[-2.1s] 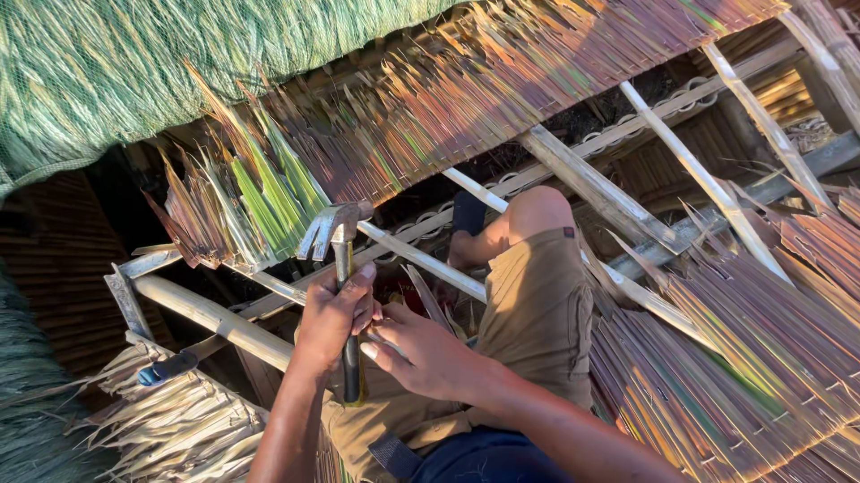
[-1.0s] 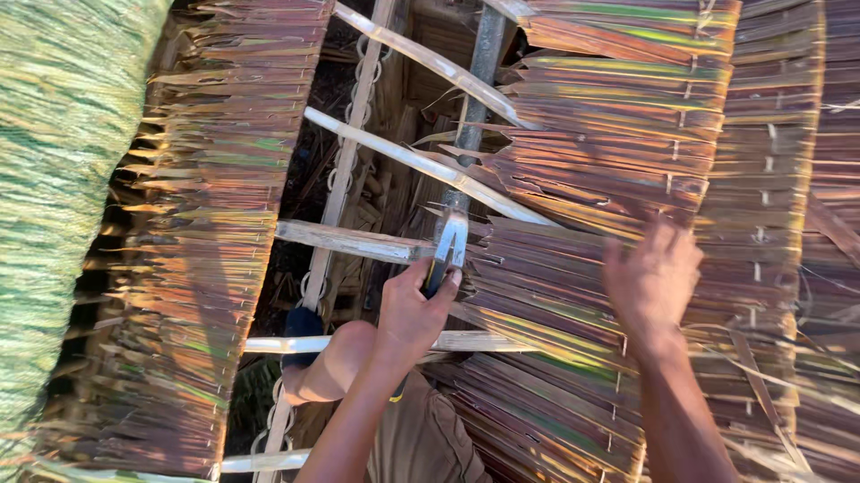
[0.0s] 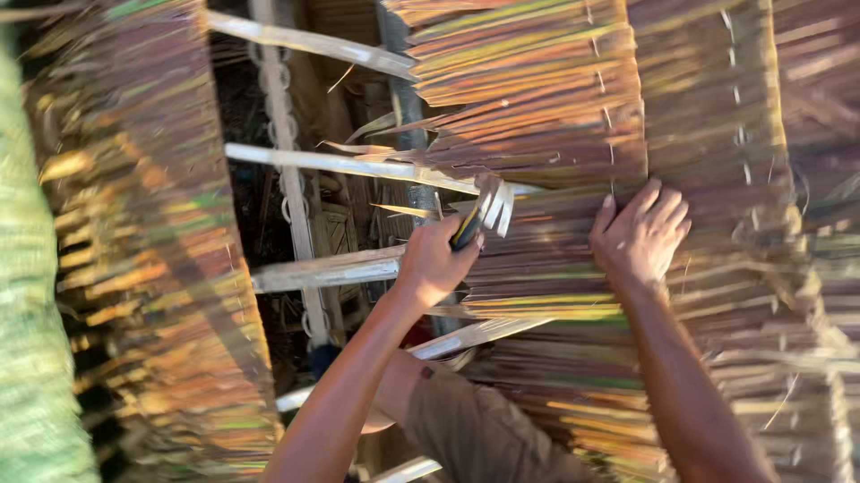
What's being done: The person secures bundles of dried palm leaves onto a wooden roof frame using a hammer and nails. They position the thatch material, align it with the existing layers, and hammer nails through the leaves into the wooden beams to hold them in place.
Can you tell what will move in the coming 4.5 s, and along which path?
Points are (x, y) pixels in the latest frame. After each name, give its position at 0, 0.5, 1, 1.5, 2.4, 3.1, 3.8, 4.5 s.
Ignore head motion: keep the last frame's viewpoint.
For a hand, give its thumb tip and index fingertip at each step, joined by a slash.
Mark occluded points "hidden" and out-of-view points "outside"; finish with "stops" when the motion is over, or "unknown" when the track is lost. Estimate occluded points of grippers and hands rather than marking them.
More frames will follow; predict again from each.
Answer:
claw hammer with yellow and black handle: (469, 229) (436, 184) (495, 154) (437, 146) (380, 75) outside (148, 250) (106, 206)
stitched palm-leaf thatch panel: (544, 195) (520, 214) (501, 208) (503, 226) (510, 185) (97, 136) (149, 233) (130, 157)
left hand: (481, 235)/(474, 226) (445, 196)/(434, 193) (503, 164)/(492, 165) (448, 154)/(440, 151) (410, 87)/(402, 93) outside (74, 242)/(89, 236) (34, 186)/(45, 181)
right hand: (612, 198)/(660, 181) (609, 201)/(657, 183) (600, 207)/(651, 183) (601, 208)/(651, 185) (714, 86)/(720, 27) outside (87, 145)/(70, 142) outside

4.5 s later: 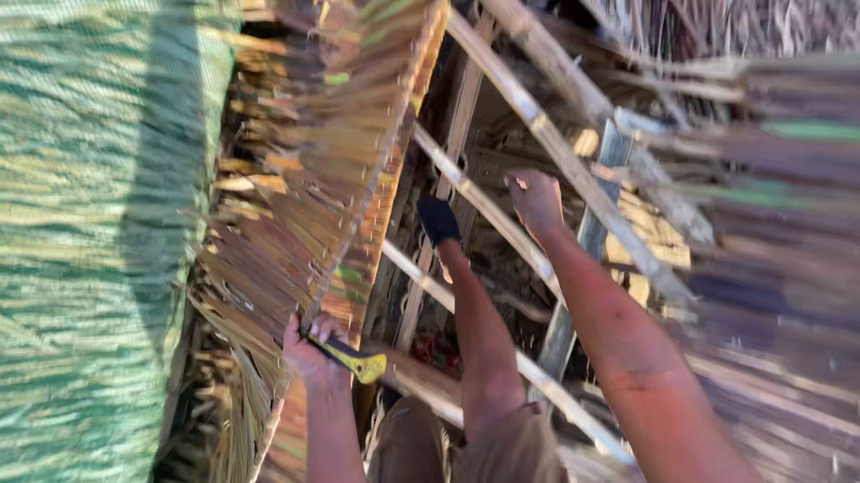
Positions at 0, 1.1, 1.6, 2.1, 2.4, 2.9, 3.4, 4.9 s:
claw hammer with yellow and black handle: (336, 352) (415, 258) (419, 247) (450, 254) (458, 246) (477, 267) (425, 251) outside
stitched palm-leaf thatch panel: (302, 215) (346, 168) (347, 189) (353, 212) (369, 215) (341, 203) (340, 224) (351, 205)
left hand: (291, 316)/(300, 315) (373, 241)/(379, 247) (376, 231)/(382, 236) (410, 248)/(417, 247) (419, 245)/(429, 245) (464, 255)/(470, 259) (411, 249)/(418, 249) outside
right hand: (509, 176)/(509, 169) (523, 127)/(522, 99) (524, 127)/(522, 95) (512, 130)/(511, 94) (444, 186)/(427, 186) (422, 208)/(402, 200) (407, 219)/(416, 222) outside/(848, 444)

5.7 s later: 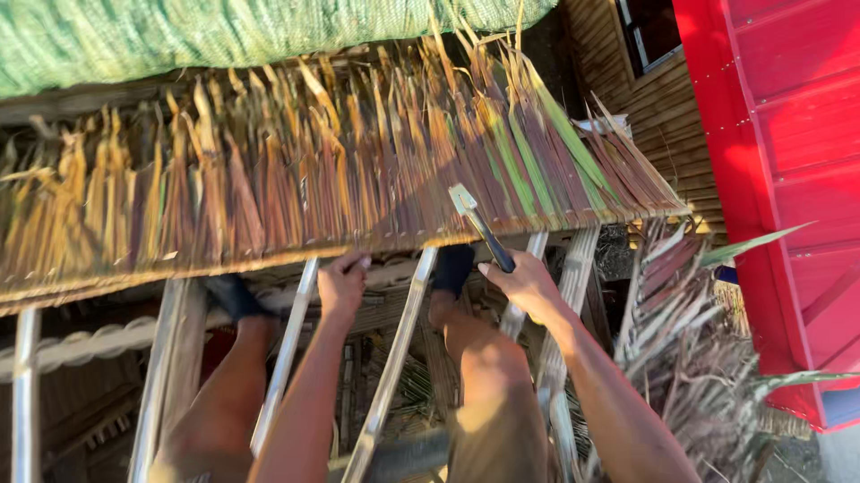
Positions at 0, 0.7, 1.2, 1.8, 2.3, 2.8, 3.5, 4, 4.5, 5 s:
claw hammer with yellow and black handle: (484, 232) (512, 177) (420, 197) (494, 197) (480, 210) (462, 220) (573, 219) (578, 228) (598, 212) (601, 210)
stitched palm-leaf thatch panel: (322, 174) (347, 155) (306, 144) (267, 196) (289, 178) (314, 183) (391, 159) stops
left hand: (366, 261)/(365, 256) (331, 190)/(328, 189) (214, 244)/(209, 243) (236, 290)/(237, 285) (316, 254)/(312, 254) (303, 272)/(307, 270) (533, 197)/(536, 193) (542, 210)/(546, 206) stops
right hand: (484, 272)/(504, 281) (484, 192)/(488, 187) (409, 213)/(407, 206) (471, 211)/(476, 210) (460, 227)/(463, 225) (448, 232)/(452, 231) (574, 236)/(574, 245) (577, 248)/(577, 262) (584, 235)/(582, 248) (589, 239)/(584, 248)

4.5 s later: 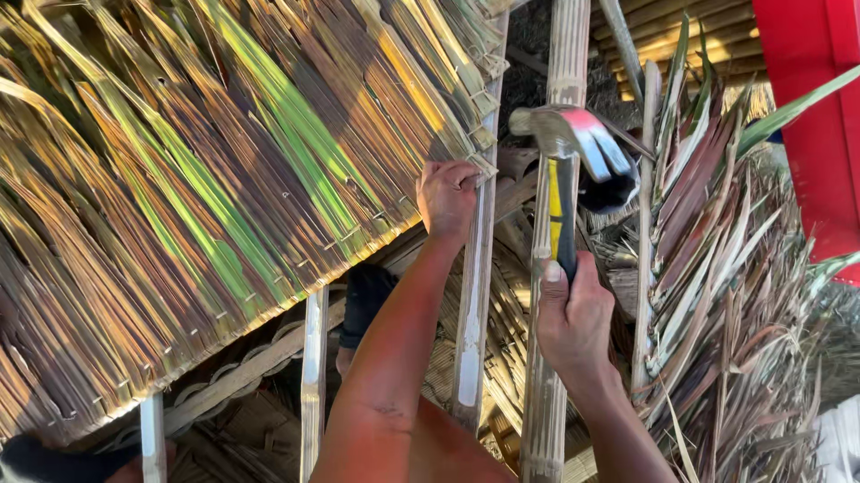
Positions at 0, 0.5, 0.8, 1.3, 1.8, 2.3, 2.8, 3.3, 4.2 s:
claw hammer with yellow and black handle: (562, 201) (567, 200) (516, 207) (529, 186) (519, 195) (519, 198) (576, 176) (677, 167) (535, 200)
stitched palm-leaf thatch panel: (181, 188) (188, 183) (182, 189) (181, 179) (169, 194) (172, 191) (171, 186) (183, 198) (164, 207)
left hand: (473, 183)/(476, 178) (470, 178)/(475, 176) (468, 175)/(473, 173) (468, 175)/(474, 171) (441, 184)/(443, 186) (446, 182)/(457, 188) (455, 175)/(495, 217) (456, 183)/(494, 223) (460, 194)/(492, 214)
right hand: (544, 263)/(547, 271) (554, 273)/(550, 273) (522, 249)/(534, 259) (534, 241)/(542, 248) (531, 242)/(541, 252) (531, 240)/(544, 250) (570, 257)/(576, 260) (590, 250)/(586, 248) (547, 256)/(566, 264)

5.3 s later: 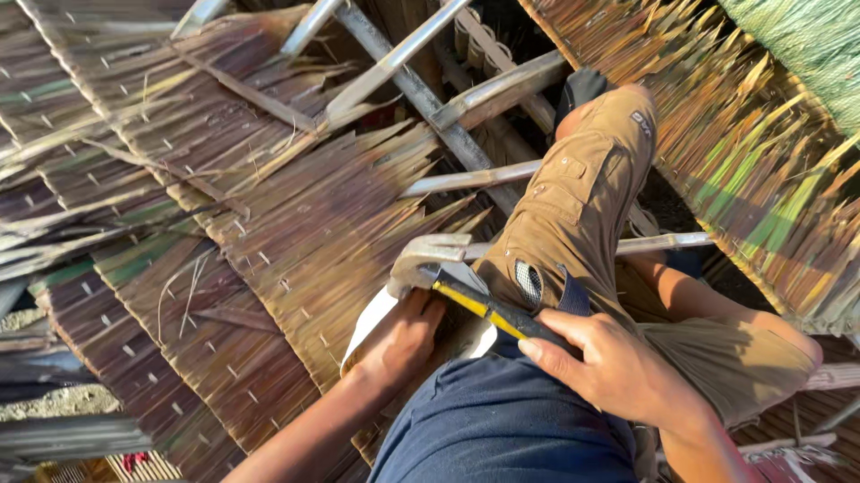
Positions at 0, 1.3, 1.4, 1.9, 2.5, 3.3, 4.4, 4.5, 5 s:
claw hammer with yellow and black handle: (470, 299) (665, 249) (774, 242) (730, 267) (728, 260) (718, 270) (730, 270) (731, 266) (748, 258)
stitched palm-leaf thatch panel: (712, 114) (712, 114) (712, 114) (712, 114) (712, 114) (670, 141) (669, 142) (667, 142) (660, 141)
left hand: (433, 323)/(445, 290) (547, 235)/(551, 224) (670, 161)/(681, 151) (709, 233)/(716, 231) (700, 243)/(705, 242) (663, 228)/(653, 225) (672, 223)/(665, 228) (672, 223)/(665, 228) (668, 229)/(662, 231)
right hand: (532, 352)/(549, 349) (727, 308)/(713, 320) (814, 308)/(808, 320) (727, 283)/(714, 296) (726, 277)/(715, 289) (710, 282)/(693, 291) (722, 281)/(708, 290) (724, 279)/(716, 289) (736, 276)/(734, 286)

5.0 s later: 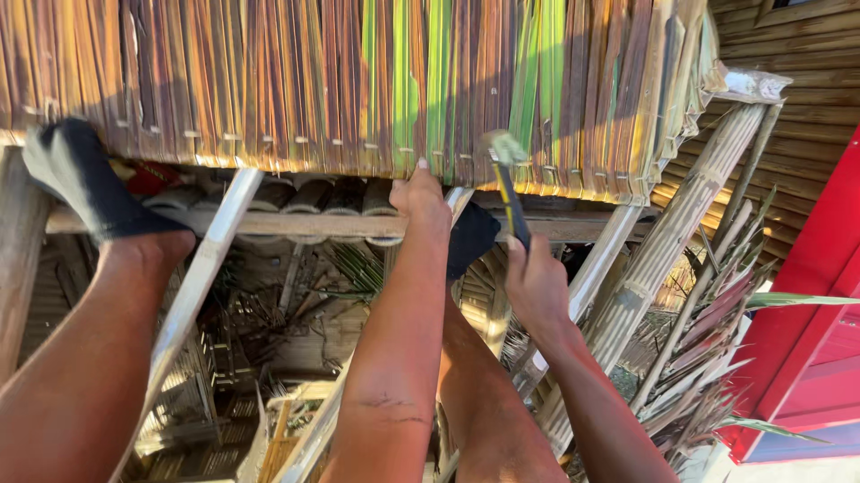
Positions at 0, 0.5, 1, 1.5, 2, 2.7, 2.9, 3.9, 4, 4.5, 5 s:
claw hammer with yellow and black handle: (511, 199) (584, 233) (490, 225) outside outside outside outside (289, 198) (286, 185) (298, 192) (310, 196)
stitched palm-leaf thatch panel: (282, 81) (283, 80) (258, 68) (15, 17) (15, 17) (15, 17) (15, 17) (15, 17) (15, 17) (15, 17) (101, 29)
left hand: (422, 161)/(418, 173) (431, 171)/(449, 208) (423, 171)/(433, 206) outside outside outside outside (262, 147)/(270, 142) (262, 145)/(268, 141) (253, 148)/(251, 136) (233, 133)/(235, 138)
right hand: (511, 254)/(523, 255) (543, 285)/(537, 282) (497, 260)/(507, 266) outside outside outside outside (276, 236)/(295, 249) (287, 240)/(302, 256) (289, 236)/(314, 247) (304, 237)/(327, 253)

